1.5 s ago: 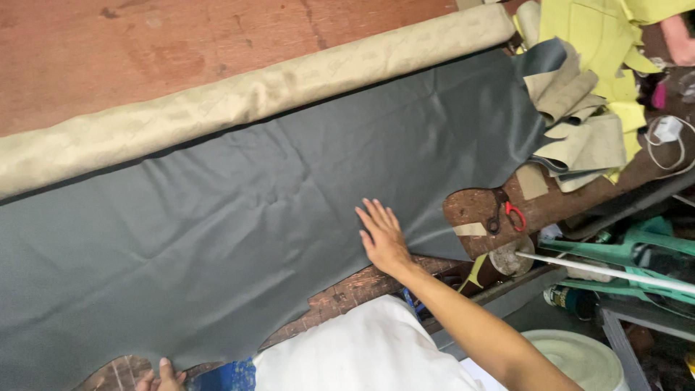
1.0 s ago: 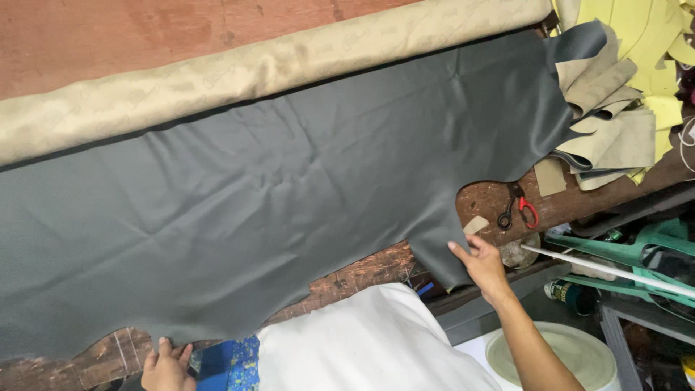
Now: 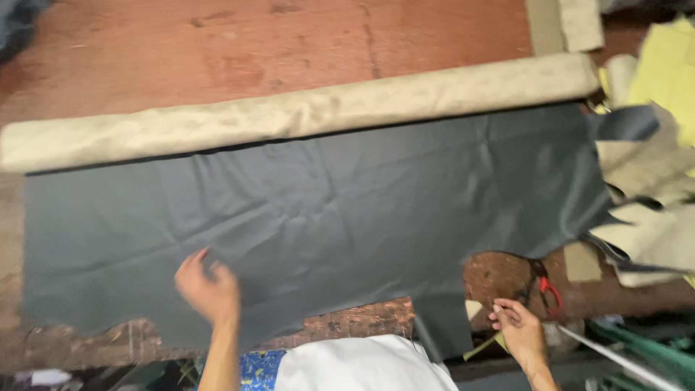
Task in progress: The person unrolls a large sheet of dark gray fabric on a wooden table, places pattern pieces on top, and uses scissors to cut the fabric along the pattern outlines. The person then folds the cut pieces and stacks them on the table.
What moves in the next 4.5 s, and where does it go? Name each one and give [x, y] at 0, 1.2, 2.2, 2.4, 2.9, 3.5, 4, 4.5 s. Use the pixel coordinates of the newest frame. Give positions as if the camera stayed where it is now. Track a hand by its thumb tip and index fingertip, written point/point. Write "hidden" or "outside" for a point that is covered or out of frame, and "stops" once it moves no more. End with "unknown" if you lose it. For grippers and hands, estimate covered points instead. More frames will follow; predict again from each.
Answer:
large dark gray fabric sheet with rolled beige backing: [304, 212] [316, 204] [292, 230] [297, 223] [296, 222] [311, 248] [377, 187] [412, 143]
red and black handled scissors: [540, 282] [540, 282] [589, 258] [592, 241] [586, 257] stops
left hand: [218, 267]/[204, 253] [194, 172]/[203, 139] [192, 340]/[164, 377] [179, 322]/[169, 343] [138, 289]/[119, 311] [245, 251]/[228, 229] [375, 136]/[392, 114] [446, 124]/[447, 93]
right hand: [498, 311]/[495, 304] [398, 324]/[414, 330] [584, 267]/[611, 246] [573, 244]/[599, 227] [521, 225]/[535, 237] [547, 260]/[563, 276] [525, 253]/[545, 266] [531, 250]/[545, 261]

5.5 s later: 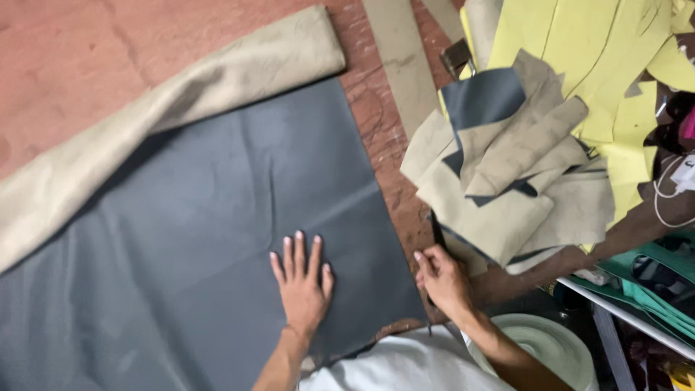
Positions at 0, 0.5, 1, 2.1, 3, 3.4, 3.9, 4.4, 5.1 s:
large dark gray fabric sheet with rolled beige backing: [163, 223] [141, 282] [75, 350] [134, 212] [104, 341] stops
stack of narrow gray and beige cut fabric strips: [483, 214] [483, 214] [483, 214] [483, 214] [483, 214] [483, 214] [468, 239] [479, 242] [397, 382]
left hand: [327, 261]/[316, 233] [342, 291]/[333, 261] [224, 327]/[200, 305] [105, 152]/[74, 116] [370, 373]/[383, 345] [370, 365]/[378, 344] [376, 350]/[378, 345] [382, 348]/[386, 341] [387, 351]/[383, 328]
right hand: [416, 257]/[421, 262] [334, 257]/[332, 224] [364, 268]/[369, 238] [370, 288]/[374, 258] [376, 283]/[381, 253] [428, 308]/[420, 296] [517, 272]/[524, 249] [506, 263]/[506, 248] outside

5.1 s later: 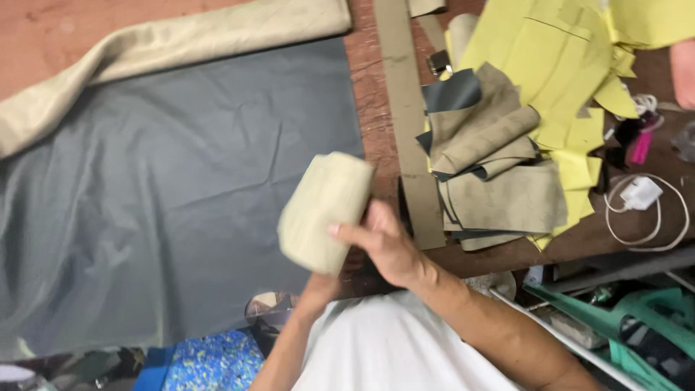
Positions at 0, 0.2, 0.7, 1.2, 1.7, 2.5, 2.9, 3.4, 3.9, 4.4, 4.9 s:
red and black handled scissors: [405, 217] [405, 217] [388, 229] [388, 212] [396, 229] [409, 255] stops
stack of narrow gray and beige cut fabric strips: [326, 212] [286, 238] [293, 237] [296, 234] [362, 223] [394, 224] [396, 218] [386, 222] [376, 230] stops
left hand: [344, 256]/[347, 245] [242, 252]/[266, 235] [238, 256]/[253, 245] [260, 243]/[266, 241] [308, 242]/[308, 228] [316, 244]/[298, 225] [324, 237]/[311, 223] [301, 250]/[295, 241] [293, 263]/[293, 258] [291, 251]/[275, 239] [309, 243]/[304, 239]
right hand: [334, 229]/[323, 208] [315, 250]/[311, 229] [383, 221]/[398, 192] [370, 221]/[383, 192] [412, 209]/[418, 205] [504, 195]/[493, 195] [487, 201]/[490, 197] [470, 206]/[476, 198] [457, 226]/[462, 221] [456, 217]/[463, 209] [434, 223]/[450, 204]

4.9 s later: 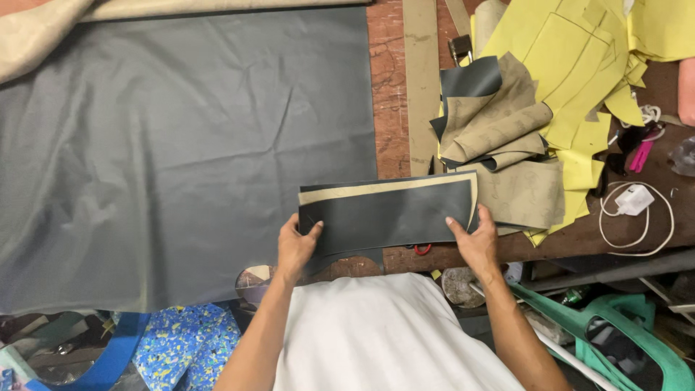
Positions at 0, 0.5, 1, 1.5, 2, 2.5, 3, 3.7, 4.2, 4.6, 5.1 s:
stack of narrow gray and beige cut fabric strips: [388, 214] [391, 213] [141, 113] [131, 156] [142, 127] stops
stack of wider gray and beige cut fabric panels: [519, 195] [519, 195] [519, 195] [519, 195] [531, 195] [587, 198] [384, 184] [340, 214] [353, 240] [356, 234] [360, 241]
left hand: [321, 223]/[315, 218] [317, 218]/[320, 209] [83, 187]/[81, 174] [76, 196]/[69, 206] [281, 163]/[281, 150] [292, 213]/[296, 203] [291, 217]/[340, 219] [289, 216]/[308, 217] [303, 220]/[313, 219] [317, 219]/[316, 218] [313, 209]/[307, 196]
right hand: [449, 219]/[467, 203] [448, 220]/[453, 209] [364, 135]/[364, 99] [490, 257]/[488, 246] [549, 202]/[575, 196] [577, 201]/[598, 175] [402, 221]/[424, 191] [361, 221]/[371, 200] [429, 274]/[424, 263] [430, 278]/[425, 263] [438, 284]/[433, 268]

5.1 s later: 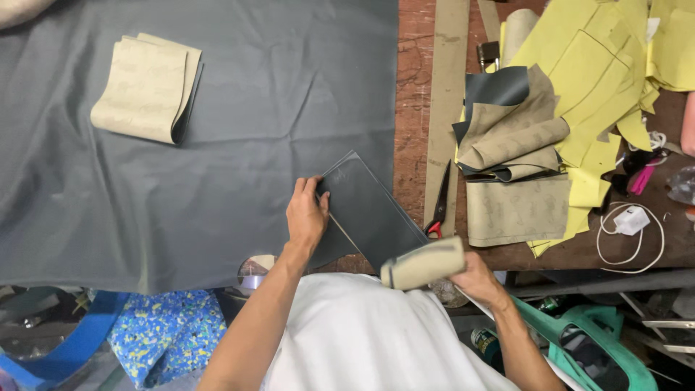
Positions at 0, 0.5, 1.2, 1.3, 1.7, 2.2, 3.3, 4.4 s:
left hand: [325, 192]/[320, 177] [322, 192]/[315, 180] [324, 195]/[324, 186] [337, 210]/[339, 201] [344, 225]/[340, 218] [325, 201]/[322, 196] [331, 205]/[331, 198] [325, 199]/[314, 178]
right hand: [437, 274]/[432, 260] [445, 282]/[435, 277] [441, 285]/[433, 277] [440, 285]/[432, 276] [439, 283]/[431, 272] stops

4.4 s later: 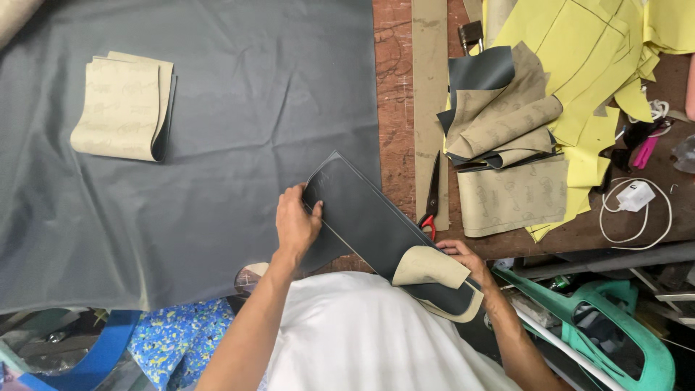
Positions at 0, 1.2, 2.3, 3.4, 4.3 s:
stack of wider gray and beige cut fabric panels: [387, 234] [388, 236] [386, 238] [360, 195] [364, 191]
left hand: [317, 204]/[305, 184] [330, 229]/[349, 210] [329, 201]/[313, 177] [324, 195]/[307, 173] [315, 200]/[307, 180]
right hand: [442, 274]/[434, 265] [441, 275]/[434, 264] [448, 274]/[438, 248] [373, 183]/[377, 156] [403, 186]/[408, 164]

